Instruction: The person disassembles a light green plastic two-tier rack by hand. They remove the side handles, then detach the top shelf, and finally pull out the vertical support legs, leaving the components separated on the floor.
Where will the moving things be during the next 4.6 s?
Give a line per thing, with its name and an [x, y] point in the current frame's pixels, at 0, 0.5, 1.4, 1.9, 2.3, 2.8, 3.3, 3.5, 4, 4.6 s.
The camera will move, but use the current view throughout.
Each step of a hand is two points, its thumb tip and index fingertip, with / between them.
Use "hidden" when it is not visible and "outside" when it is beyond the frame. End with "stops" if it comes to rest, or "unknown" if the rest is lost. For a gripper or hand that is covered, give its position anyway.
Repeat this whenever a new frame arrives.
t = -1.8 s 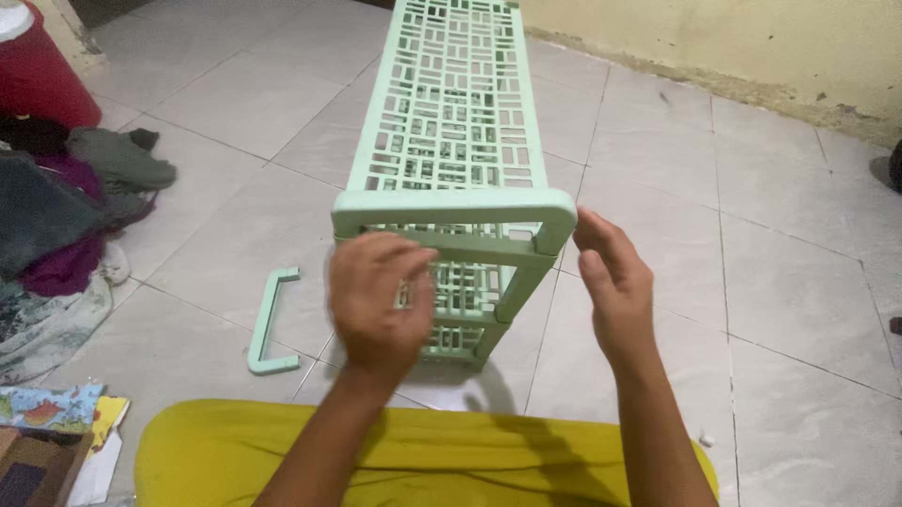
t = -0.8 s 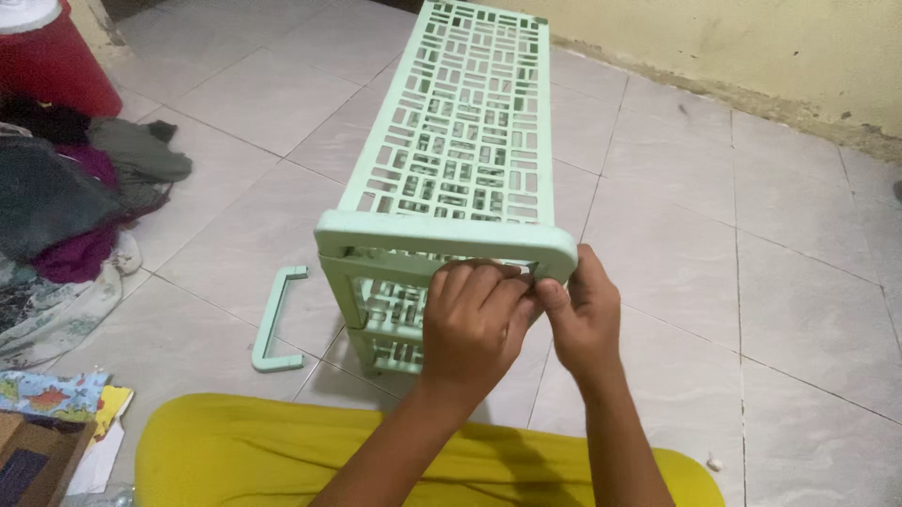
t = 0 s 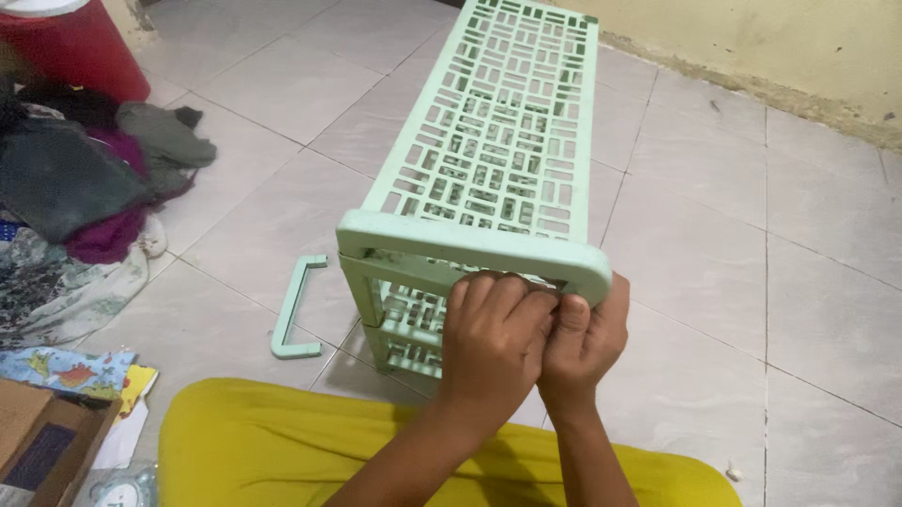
light green plastic rack frame: [430, 289] [427, 294] [420, 292] [437, 297] [493, 291] [480, 272] [486, 270] [494, 266] [503, 261] [502, 318]
light green lattice shelf panel: [503, 115] [499, 125] [504, 126] [503, 110] [502, 116] [509, 130] [521, 134] [519, 132] [529, 131] [528, 112]
light green U-shaped handle: [476, 245] [475, 255] [478, 254] [476, 235] [501, 239] [543, 261] [560, 275] [555, 271] [570, 268] [579, 253]
left hand: [543, 312]/[552, 302] [564, 335]/[554, 294] [577, 309]/[590, 240] [358, 253]/[313, 201] [386, 240]/[401, 207] [428, 270]/[426, 237] [444, 288]/[448, 247] [441, 282]/[441, 245] [450, 281]/[456, 250] [473, 294]/[418, 210]
right hand: [580, 293]/[577, 272] [601, 313]/[585, 266] [594, 300]/[591, 270] [491, 362]/[489, 336] [387, 266]/[394, 248] [438, 274]/[441, 270] [451, 282]/[458, 276] [450, 282]/[459, 273] [461, 296]/[468, 291] [434, 287]/[442, 245]

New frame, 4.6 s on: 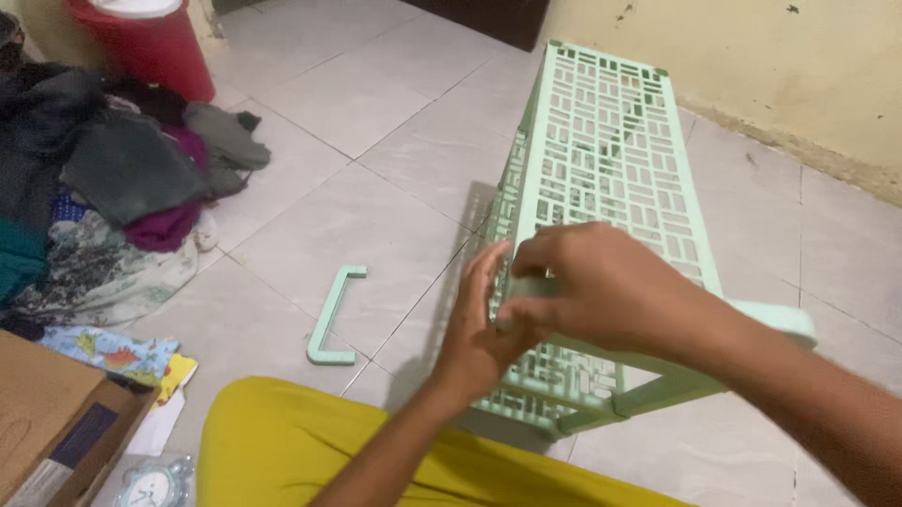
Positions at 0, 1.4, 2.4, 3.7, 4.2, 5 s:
light green plastic rack frame: [564, 352] [529, 273] [529, 273] [529, 273] [564, 322] [547, 315]
light green lattice shelf panel: [610, 158] [591, 207] [591, 207] [591, 207] [601, 178] [649, 204]
light green U-shaped handle: [676, 303] [347, 292] [320, 322] [333, 324] stops
left hand: [551, 328]/[502, 241] [249, 326]/[259, 304] [250, 335]/[280, 327] [425, 326]/[414, 286] [485, 345]/[476, 303] [461, 270]/[425, 218]
right hand: [517, 317]/[523, 277] [267, 351]/[268, 320] [287, 342]/[259, 315] [557, 391]/[536, 364] [743, 354]/[718, 316] [630, 372]/[641, 340]

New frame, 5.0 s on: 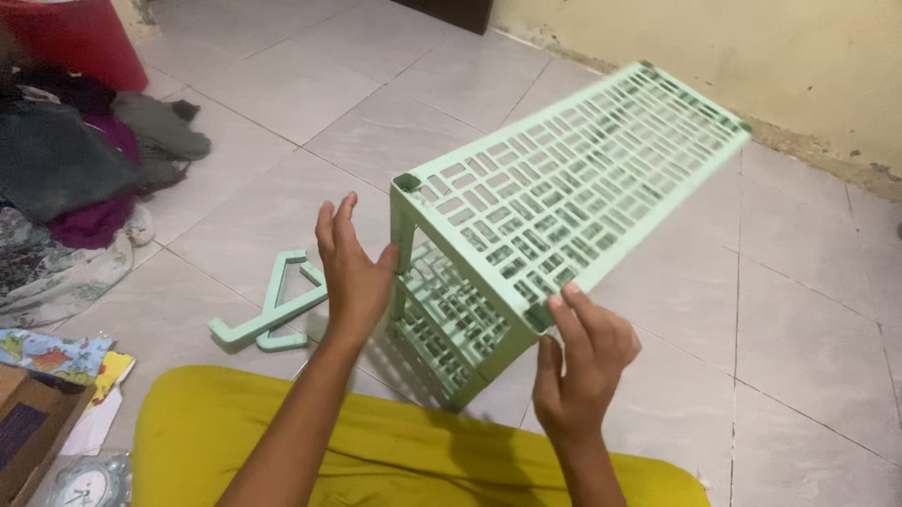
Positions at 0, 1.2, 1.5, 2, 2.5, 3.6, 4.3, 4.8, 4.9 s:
light green plastic rack frame: [486, 289] [512, 242] [508, 247] [518, 293] [521, 278] [424, 254] [422, 258] [418, 264] [418, 264]
light green lattice shelf panel: [575, 176] [588, 170] [589, 187] [584, 188] [560, 172] [450, 142] [447, 140] [444, 144] [442, 148]
left hand: [394, 248]/[354, 197] [478, 327]/[461, 296] [473, 319]/[458, 303] [454, 305]/[439, 281] [400, 263]/[384, 241] [606, 300]/[600, 289] [629, 323]/[614, 287] [655, 312]/[660, 311] [648, 316]/[652, 316]
right hand: [548, 334]/[554, 301] [467, 322]/[407, 290] [453, 309]/[409, 273] [583, 305]/[556, 197] [678, 214]/[672, 190] [705, 267]/[718, 232] [699, 309]/[718, 262] [675, 312]/[657, 284] [678, 315]/[646, 287]

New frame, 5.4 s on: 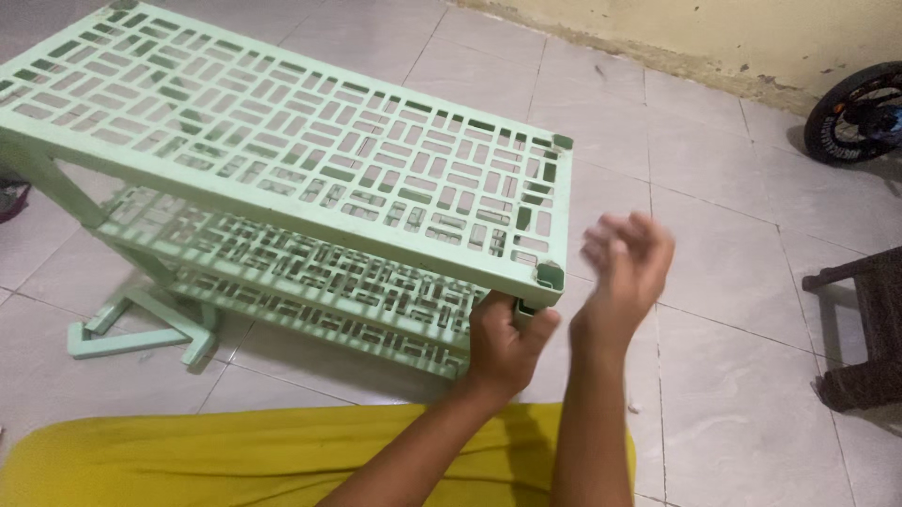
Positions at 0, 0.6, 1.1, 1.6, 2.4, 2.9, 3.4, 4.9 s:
light green plastic rack frame: [310, 275] [308, 266] [393, 264] [402, 289] [377, 300] [369, 300] [380, 276] [358, 257]
light green lattice shelf panel: [307, 141] [315, 140] [401, 129] [442, 149] [437, 158] [434, 154] [427, 154] [380, 125]
left hand: [554, 309]/[545, 292] [541, 326]/[532, 316] [423, 316]/[415, 283] [320, 274]/[259, 249] [444, 327]/[455, 313] [429, 328]/[447, 296] [361, 311]/[393, 307] [572, 271]/[565, 240]
right hand: [617, 247]/[631, 218] [576, 160]/[558, 166] [599, 233]/[568, 235] [512, 320]/[488, 306] [461, 334]/[448, 301] [488, 329]/[454, 287] [566, 159]/[530, 154] [633, 261]/[639, 230]

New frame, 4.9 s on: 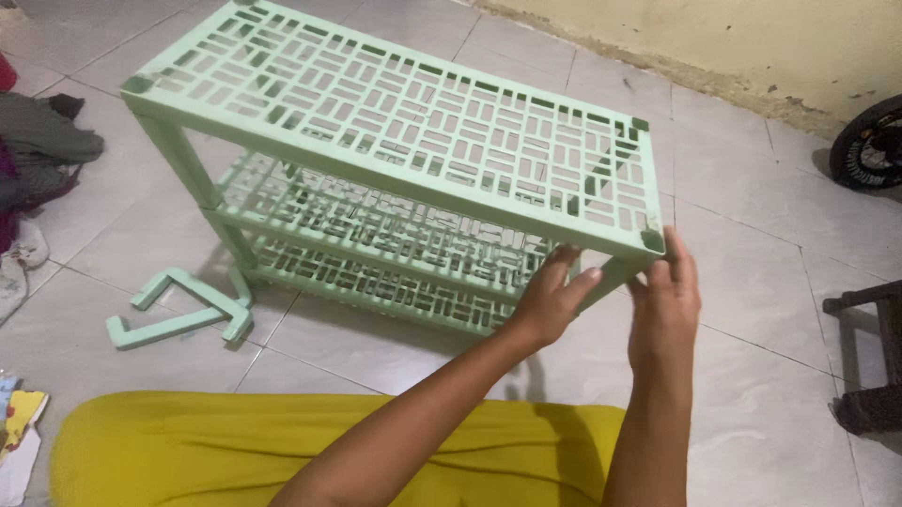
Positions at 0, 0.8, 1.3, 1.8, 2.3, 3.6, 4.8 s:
light green plastic rack frame: [388, 246] [373, 259] [364, 264] [395, 279] [399, 286] [344, 274] [352, 268]
light green lattice shelf panel: [416, 120] [395, 126] [390, 134] [404, 139] [406, 138] [389, 146] [409, 149]
left hand: [597, 269]/[589, 239] [599, 294]/[594, 291] [497, 285]/[510, 251] [366, 171]/[344, 141] [367, 169]/[353, 145] [421, 206]/[429, 172] [435, 210]/[433, 175]
right hand: [659, 259]/[664, 231] [621, 286]/[589, 302] [651, 265]/[599, 248] [639, 257]/[619, 234] [650, 266]/[615, 232] [640, 234]/[635, 205] [683, 288]/[669, 268]

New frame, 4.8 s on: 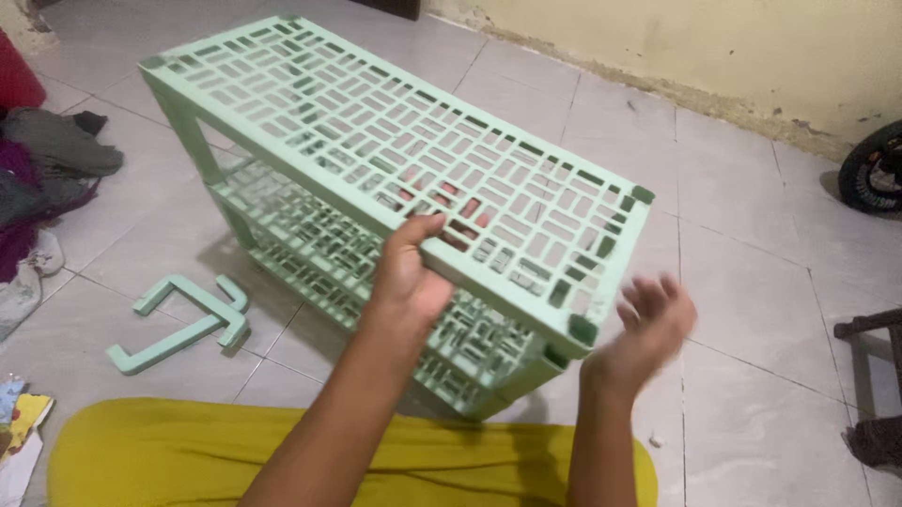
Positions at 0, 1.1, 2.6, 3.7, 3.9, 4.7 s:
light green plastic rack frame: [359, 275] [473, 310] [528, 367] stops
light green lattice shelf panel: [416, 162] [550, 208] [599, 246] [633, 202] [640, 168] [290, 90]
left hand: [440, 220]/[439, 187] [305, 237]/[280, 200] [381, 183]/[365, 143] [387, 279]/[369, 210] [379, 256]/[387, 200] [226, 276]/[195, 235]
right hand: [681, 298]/[668, 279] [721, 317]/[687, 284] [423, 307]/[422, 269] [410, 317]/[434, 264] [414, 310]/[445, 242] [284, 326]/[336, 238]

